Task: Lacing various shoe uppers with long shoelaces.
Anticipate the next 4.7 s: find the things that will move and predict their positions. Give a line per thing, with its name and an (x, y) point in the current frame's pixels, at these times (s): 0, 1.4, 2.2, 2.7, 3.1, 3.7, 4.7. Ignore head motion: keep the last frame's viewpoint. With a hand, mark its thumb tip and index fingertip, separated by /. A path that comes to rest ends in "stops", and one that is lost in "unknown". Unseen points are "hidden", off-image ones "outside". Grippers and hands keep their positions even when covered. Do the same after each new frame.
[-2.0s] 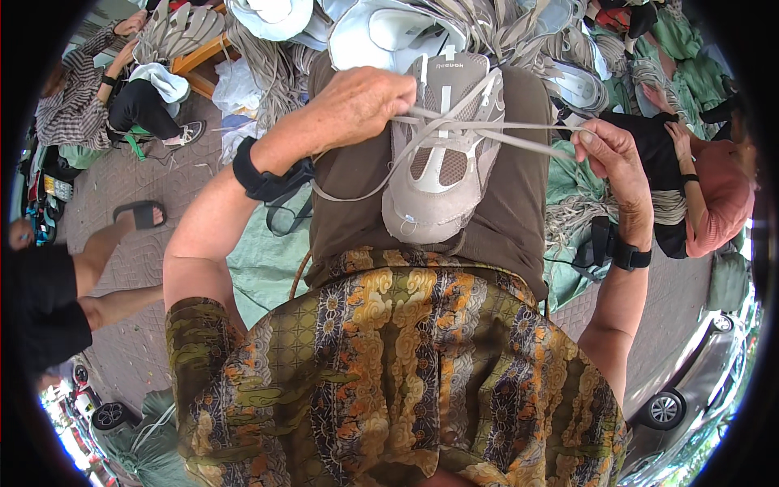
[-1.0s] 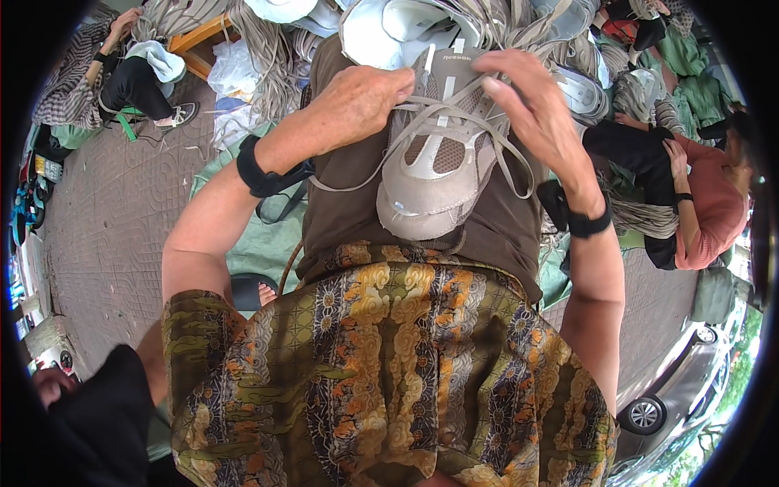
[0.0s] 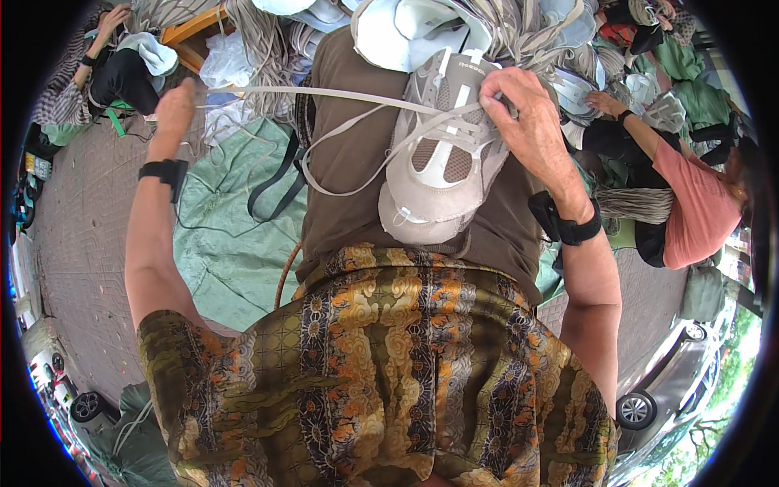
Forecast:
beige mesh shoe upper: (444, 149) (452, 139) (456, 136) (467, 134) (455, 134) (438, 142) (454, 143)
long beige shoelace: (446, 118) (472, 113) (463, 107) (469, 108) (466, 107) (447, 116) (467, 112)
left hand: (188, 93)/(188, 89) (412, 87)/(398, 95) (437, 83)/(422, 97) (452, 92)/(446, 89) (445, 86)/(442, 84) (433, 100)/(419, 101) (449, 95)/(438, 93)
right hand: (490, 99)/(489, 93) (516, 95)/(516, 87) (700, 190)/(697, 186) (702, 200)/(699, 204) (641, 151)/(640, 147) (464, 109)/(473, 100) (494, 106)/(514, 119)

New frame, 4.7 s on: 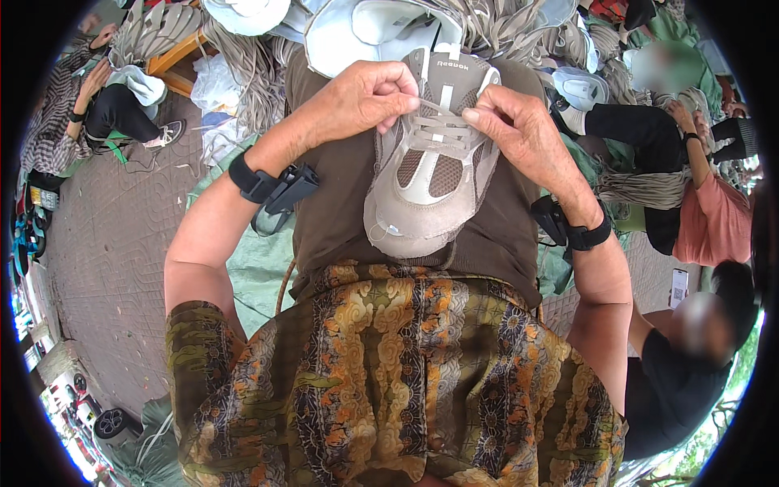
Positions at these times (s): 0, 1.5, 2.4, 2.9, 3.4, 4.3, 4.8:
left hand: (419, 110)/(409, 108) (245, 110)/(246, 105) (126, 220)/(125, 215) (142, 205)/(141, 198) (342, 112)/(351, 101) (393, 107)/(399, 106) (398, 98)/(405, 98)
right hand: (468, 114)/(492, 125) (629, 151)/(627, 149) (698, 217)/(701, 231) (703, 204)/(700, 198) (498, 119)/(499, 110) (486, 122)/(488, 110) (483, 112)/(475, 98)

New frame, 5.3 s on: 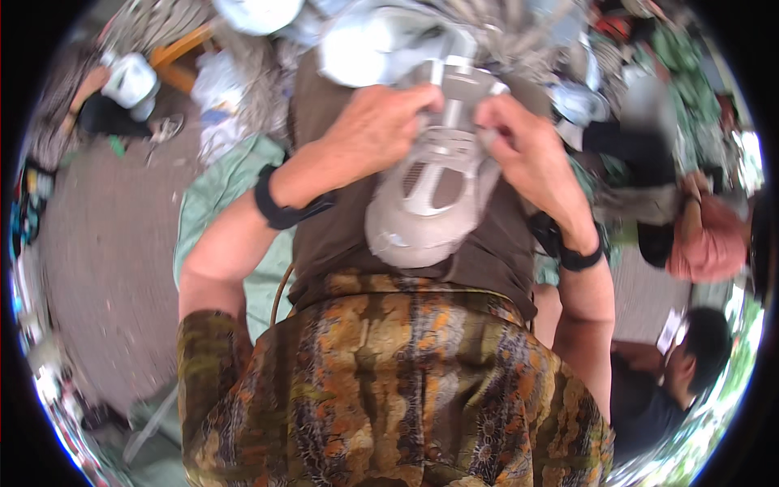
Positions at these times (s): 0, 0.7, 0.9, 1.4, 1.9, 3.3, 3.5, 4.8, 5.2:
beige mesh shoe upper: (436, 168) (435, 172) (422, 170) (418, 169) (419, 168) (421, 170) (419, 169) (443, 160) (443, 160)
long beige shoelace: (446, 141) (439, 136) (423, 134) (422, 132) (421, 134) (418, 133) (415, 132) (382, 138) (409, 144)
left hand: (406, 114)/(432, 106) (398, 82)/(429, 88) (382, 102)/(409, 92) (370, 103)/(388, 99) (384, 101)/(387, 98) (381, 108)/(383, 105) (382, 104)/(385, 105) (486, 193)/(478, 188) (505, 243)/(498, 238)
right hand: (492, 136)/(484, 121) (468, 100)/(469, 83) (444, 121)/(444, 99) (448, 134)/(443, 112) (442, 132)/(431, 108) (428, 117)/(422, 105) (431, 117)/(423, 107) (403, 60)/(403, 65) (141, 73)/(158, 69)

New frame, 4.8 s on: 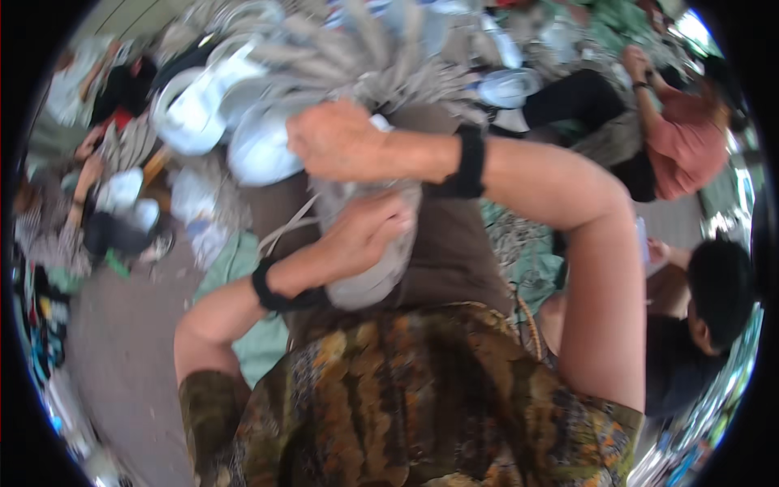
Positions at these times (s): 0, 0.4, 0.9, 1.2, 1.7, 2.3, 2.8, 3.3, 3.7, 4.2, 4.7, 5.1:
beige mesh shoe upper: (365, 219) (365, 219) (365, 219) (365, 219) (365, 219) (352, 215) (348, 214) (350, 215) (351, 217) (352, 210) (347, 215) (356, 217)
long beige shoelace: (304, 219) (301, 225) (330, 202) (349, 178) (343, 183) (350, 179) (337, 187) (330, 190) (337, 188) (353, 177) (333, 188) (343, 186)
left hand: (401, 227)/(393, 226) (425, 263)/(417, 262) (349, 148)/(374, 137) outside (342, 34)/(345, 18) (328, 163)/(325, 158) (228, 222)/(224, 225) (129, 240)/(131, 234) (114, 230)/(113, 214) (134, 186)/(136, 187) (267, 226)/(265, 207) (324, 197)/(319, 190)
right hand: (299, 149)/(304, 150) (125, 230)/(135, 223) (463, 124)/(458, 122) (426, 185)/(421, 172) (424, 208)/(419, 191) (455, 98)/(445, 93) (402, 113)/(388, 134) (384, 164)/(385, 161) (384, 177)/(386, 170) (389, 182)/(395, 173) (350, 164)/(334, 151) (352, 168)/(339, 156)

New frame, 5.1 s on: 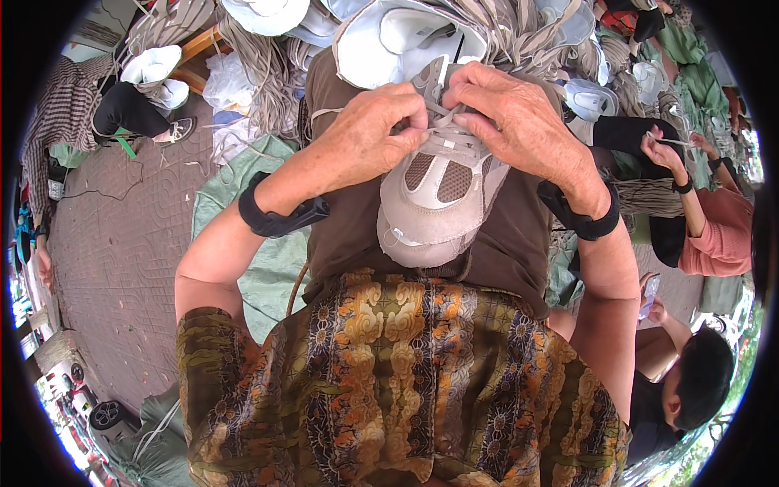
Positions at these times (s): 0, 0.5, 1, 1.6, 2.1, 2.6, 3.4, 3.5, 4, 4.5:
left hand: (422, 134)/(416, 123) (415, 106)/(416, 109) (425, 97)/(436, 98) (436, 99)/(451, 87) (396, 127)/(409, 102) (369, 105)/(384, 96) (254, 108)/(259, 103) (249, 107)/(253, 102) (218, 113)/(218, 109) (185, 128)/(188, 122)
right hand: (466, 117)/(459, 98) (528, 120)/(534, 124) (681, 174)/(674, 173) (604, 129)/(607, 118) (498, 116)/(491, 102) (536, 140)/(529, 130) (591, 158)/(591, 156) (589, 166)/(590, 169) (619, 160)/(619, 183) unknown

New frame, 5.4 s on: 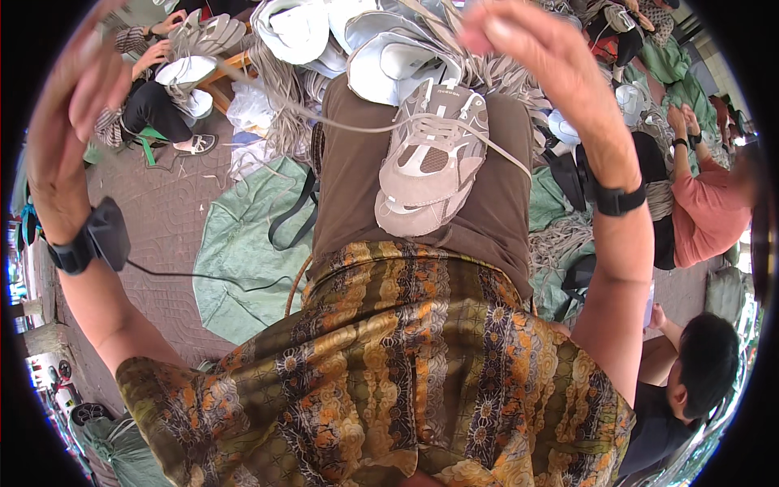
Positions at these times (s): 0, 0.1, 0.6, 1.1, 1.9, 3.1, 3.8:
beige mesh shoe upper: (428, 149) (428, 149) (428, 149) (428, 149) (428, 155) (438, 165) (439, 164)
long beige shoelace: (433, 125) (439, 128) (441, 126) (444, 118) (443, 129) (449, 140) (447, 137)
right hand: (488, 23)/(475, 35) outside (659, 38)/(618, 51) (591, 121)/(585, 130) (459, 115)/(460, 125) (480, 119)/(468, 109) (462, 125)/(459, 121)

